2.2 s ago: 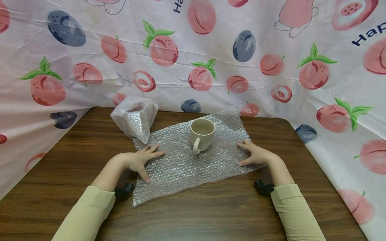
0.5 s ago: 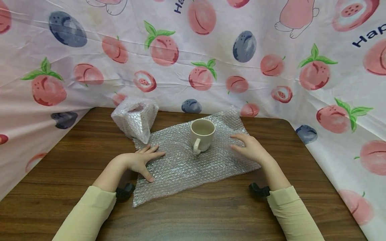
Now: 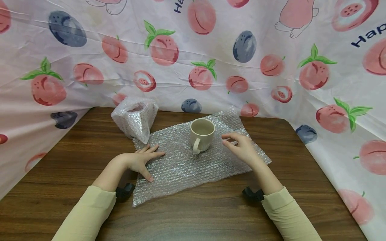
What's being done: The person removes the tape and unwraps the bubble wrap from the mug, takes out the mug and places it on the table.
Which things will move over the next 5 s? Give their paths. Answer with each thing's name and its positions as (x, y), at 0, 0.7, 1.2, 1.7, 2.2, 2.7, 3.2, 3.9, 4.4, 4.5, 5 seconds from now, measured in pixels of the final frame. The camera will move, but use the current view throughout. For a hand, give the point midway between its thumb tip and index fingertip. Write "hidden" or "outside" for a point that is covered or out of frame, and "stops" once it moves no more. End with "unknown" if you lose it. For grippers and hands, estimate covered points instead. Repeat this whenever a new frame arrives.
right hand: (214, 139) (201, 146) (195, 147) (192, 148) (190, 149) (190, 149) (191, 149) (194, 149) (197, 148) stops

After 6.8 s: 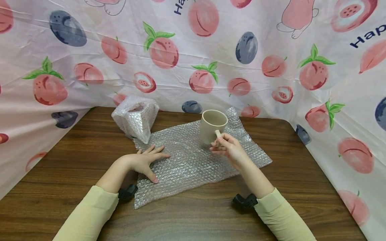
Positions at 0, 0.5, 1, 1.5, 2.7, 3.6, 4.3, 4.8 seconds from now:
beige ceramic mug: (213, 127) (221, 123) (228, 120) (238, 116) (263, 115) (272, 119) (275, 123) (276, 125)
right hand: (210, 139) (217, 135) (224, 132) (234, 128) (254, 125) (263, 128) (266, 131) (267, 133)

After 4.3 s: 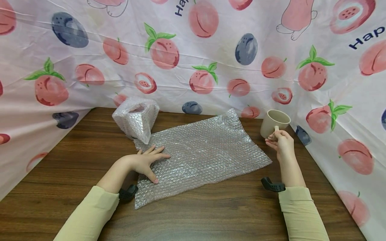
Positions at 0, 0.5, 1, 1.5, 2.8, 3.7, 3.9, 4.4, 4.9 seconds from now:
right hand: (266, 132) (267, 133) (266, 134) (265, 136) (264, 135) (268, 135) (270, 134) (271, 131) (264, 123)

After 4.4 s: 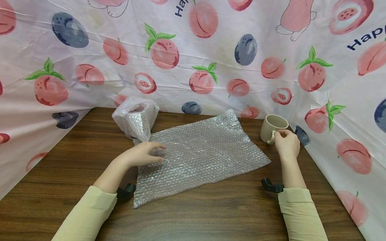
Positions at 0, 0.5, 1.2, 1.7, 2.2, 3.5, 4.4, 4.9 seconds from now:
left hand: (158, 153) (156, 149) (143, 134) (133, 125) (122, 119) (107, 102) (111, 102) (117, 105)
right hand: (270, 131) (263, 123) (241, 125) (220, 129) (206, 128) (167, 117) (145, 120) (139, 125)

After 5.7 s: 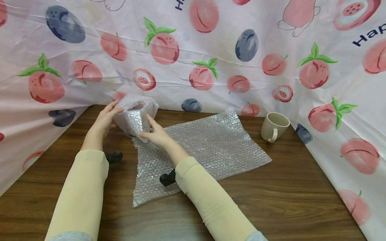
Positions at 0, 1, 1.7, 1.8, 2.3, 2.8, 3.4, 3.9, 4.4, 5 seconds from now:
bubble-wrapped bundle: (135, 116) (135, 115) (134, 111) (134, 110) (136, 106) (139, 106) (148, 108) (155, 110) (166, 112) (178, 116)
left hand: (115, 104) (115, 103) (115, 99) (115, 98) (117, 94) (120, 95) (131, 97) (139, 99) (149, 101) (160, 106)
right hand: (137, 123) (136, 123) (135, 120) (136, 119) (139, 115) (143, 114) (153, 116) (162, 118) (172, 121) (185, 124)

